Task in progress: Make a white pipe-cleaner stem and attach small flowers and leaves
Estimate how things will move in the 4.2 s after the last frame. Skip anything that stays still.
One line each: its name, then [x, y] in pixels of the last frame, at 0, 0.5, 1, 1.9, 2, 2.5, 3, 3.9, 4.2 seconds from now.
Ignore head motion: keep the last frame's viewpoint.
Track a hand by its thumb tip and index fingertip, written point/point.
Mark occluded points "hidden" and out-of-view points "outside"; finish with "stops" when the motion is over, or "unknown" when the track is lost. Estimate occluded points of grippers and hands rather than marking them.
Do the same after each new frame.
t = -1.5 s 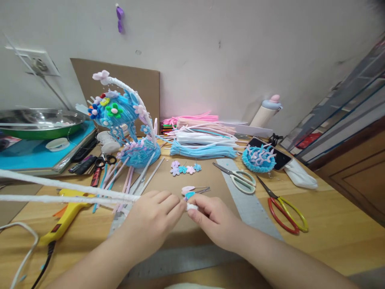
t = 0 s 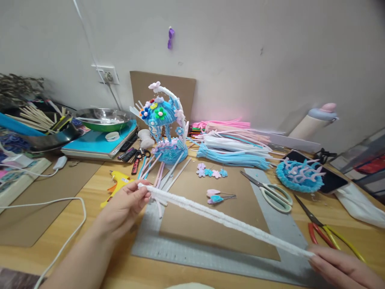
forked white pipe-cleaner stem: [217, 216] [200, 210] [155, 192] [152, 203] [154, 200] [148, 203] [146, 206] [140, 209] [143, 207]
left hand: [149, 189]/[148, 183] [135, 183]/[134, 178] [208, 212]/[217, 200] [200, 218]/[196, 225] [201, 223]/[199, 229] [196, 208]/[198, 209] [192, 216]/[196, 219] [193, 208]/[191, 209] [190, 217]/[192, 223]

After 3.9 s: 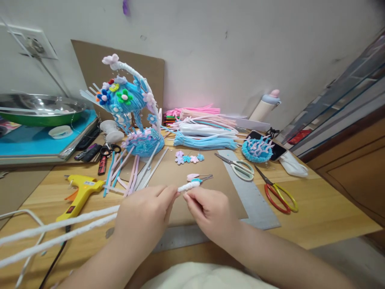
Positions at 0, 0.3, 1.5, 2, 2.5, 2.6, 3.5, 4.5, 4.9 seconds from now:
forked white pipe-cleaner stem: [111, 213] [115, 209] [130, 202] [133, 201] [129, 198] [127, 199] [111, 206] [115, 205] [115, 206]
single white pipe cleaner: hidden hidden hidden hidden hidden [200, 126] [201, 193] [194, 190] [192, 192]
left hand: [174, 196]/[172, 198] [172, 206]/[175, 211] [185, 221]/[197, 210] [189, 213]/[186, 217] [181, 201]/[181, 206] [179, 201]/[179, 206] [172, 193]/[174, 196] [177, 195]/[176, 197] [177, 194]/[173, 203]
right hand: [188, 197]/[192, 210] [194, 204]/[198, 210] [202, 223]/[193, 211] [201, 145]/[202, 149] [199, 135]/[198, 137] [202, 128]/[199, 129] [223, 192]/[209, 185] [209, 193]/[197, 187] [207, 195]/[196, 191]

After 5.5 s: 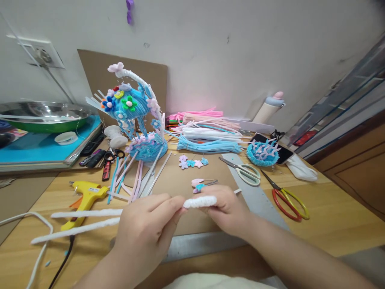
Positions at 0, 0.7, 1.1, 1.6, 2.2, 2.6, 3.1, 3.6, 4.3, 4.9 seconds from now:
forked white pipe-cleaner stem: [118, 216] [123, 219] [123, 225] [130, 217] [124, 222] [128, 218] [126, 216] [123, 218] [128, 217] [125, 216]
single white pipe cleaner: [237, 192] [206, 222] [204, 232] [264, 208] [224, 264] [193, 207] [260, 200] [216, 255] [253, 192] [187, 203]
left hand: [178, 209]/[184, 208] [188, 233]/[195, 225] [186, 240]/[195, 226] [182, 220]/[185, 225] [186, 226]/[194, 218] [183, 209]/[188, 209] [181, 214]/[186, 217] [179, 210]/[188, 206] [182, 212]/[186, 215] [179, 205]/[183, 199]
right hand: [199, 205]/[191, 209] [206, 217]/[206, 217] [203, 227]/[204, 234] [208, 225]/[209, 236] [196, 224]/[196, 225] [195, 212]/[194, 226] [203, 216]/[207, 224] [188, 213]/[189, 215] [200, 214]/[200, 220] [188, 212]/[190, 223]

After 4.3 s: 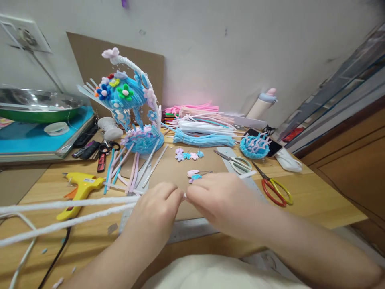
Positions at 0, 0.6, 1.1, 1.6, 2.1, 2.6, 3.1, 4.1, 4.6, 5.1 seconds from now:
forked white pipe-cleaner stem: [126, 202] [123, 201] [125, 201] [133, 192] [130, 197] [139, 194] [131, 200] [132, 200] [129, 199] [128, 199]
single white pipe cleaner: [244, 176] [183, 190] [187, 194] [195, 201] [187, 195] [202, 214] [187, 190] [193, 199] [197, 211] [195, 222]
left hand: [179, 197]/[182, 201] [176, 191]/[180, 185] [177, 188]/[178, 191] [183, 206]/[189, 207] [179, 193]/[184, 196] [187, 216]/[198, 213] [178, 193]/[185, 189] [187, 201]/[193, 193] [180, 192]/[185, 195] [184, 197]/[185, 206]
right hand: [195, 198]/[196, 204] [185, 197]/[186, 208] [192, 201]/[196, 211] [196, 198]/[200, 201] [189, 201]/[187, 212] [196, 205]/[200, 203] [188, 200]/[185, 207] [193, 198]/[192, 200] [206, 203]/[198, 189] [214, 207]/[207, 199]

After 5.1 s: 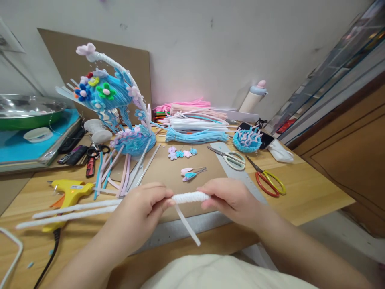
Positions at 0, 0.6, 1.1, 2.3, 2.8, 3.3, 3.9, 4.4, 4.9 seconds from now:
forked white pipe-cleaner stem: [113, 206] [120, 203] [119, 204] [122, 204] [113, 207] [168, 191] [179, 183] [169, 184] [168, 185]
single white pipe cleaner: [185, 222] [186, 225] [186, 217] [180, 218] [202, 212] [217, 203] [234, 191] [231, 196] [230, 196]
left hand: [174, 198]/[176, 207] [174, 201]/[176, 211] [173, 202]/[177, 206] [166, 202]/[170, 207] [169, 193]/[166, 200] [166, 192]/[163, 199] [99, 206]/[100, 205] [58, 207]/[63, 193] [64, 203]/[69, 199]
right hand: [204, 206]/[198, 198] [208, 212]/[205, 205] [205, 195]/[211, 211] [176, 200]/[184, 208] [189, 191]/[198, 197] [202, 183]/[210, 190] [215, 174]/[223, 181] [212, 176]/[221, 183] [211, 177]/[220, 183]

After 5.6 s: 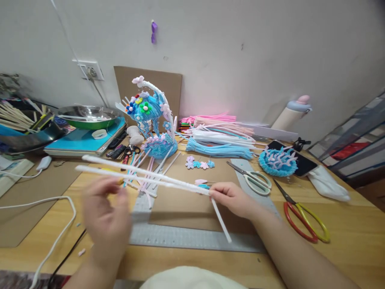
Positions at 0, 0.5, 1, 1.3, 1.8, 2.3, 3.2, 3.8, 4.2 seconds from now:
forked white pipe-cleaner stem: [162, 181] [155, 189] [151, 196] [144, 189] [145, 188] [144, 189] [144, 192] [143, 199] [147, 193]
single white pipe cleaner: [220, 219] [206, 224] [203, 225] [197, 215] [197, 213] [195, 204] [196, 199] [189, 198] [192, 197]
left hand: [124, 187]/[120, 173] [197, 199]/[204, 202] [193, 204]/[197, 211] [185, 193]/[187, 197] [185, 194]/[188, 199] [183, 190]/[187, 193] [183, 190]/[185, 191] [183, 192]/[187, 195] [188, 202]/[187, 208]
right hand: [209, 192]/[213, 202] [209, 203]/[210, 208] [206, 202]/[204, 207] [220, 193]/[217, 198] [215, 194]/[214, 198] [210, 190]/[213, 201] [212, 185]/[211, 189] [197, 209]/[195, 213] [194, 194]/[196, 197]

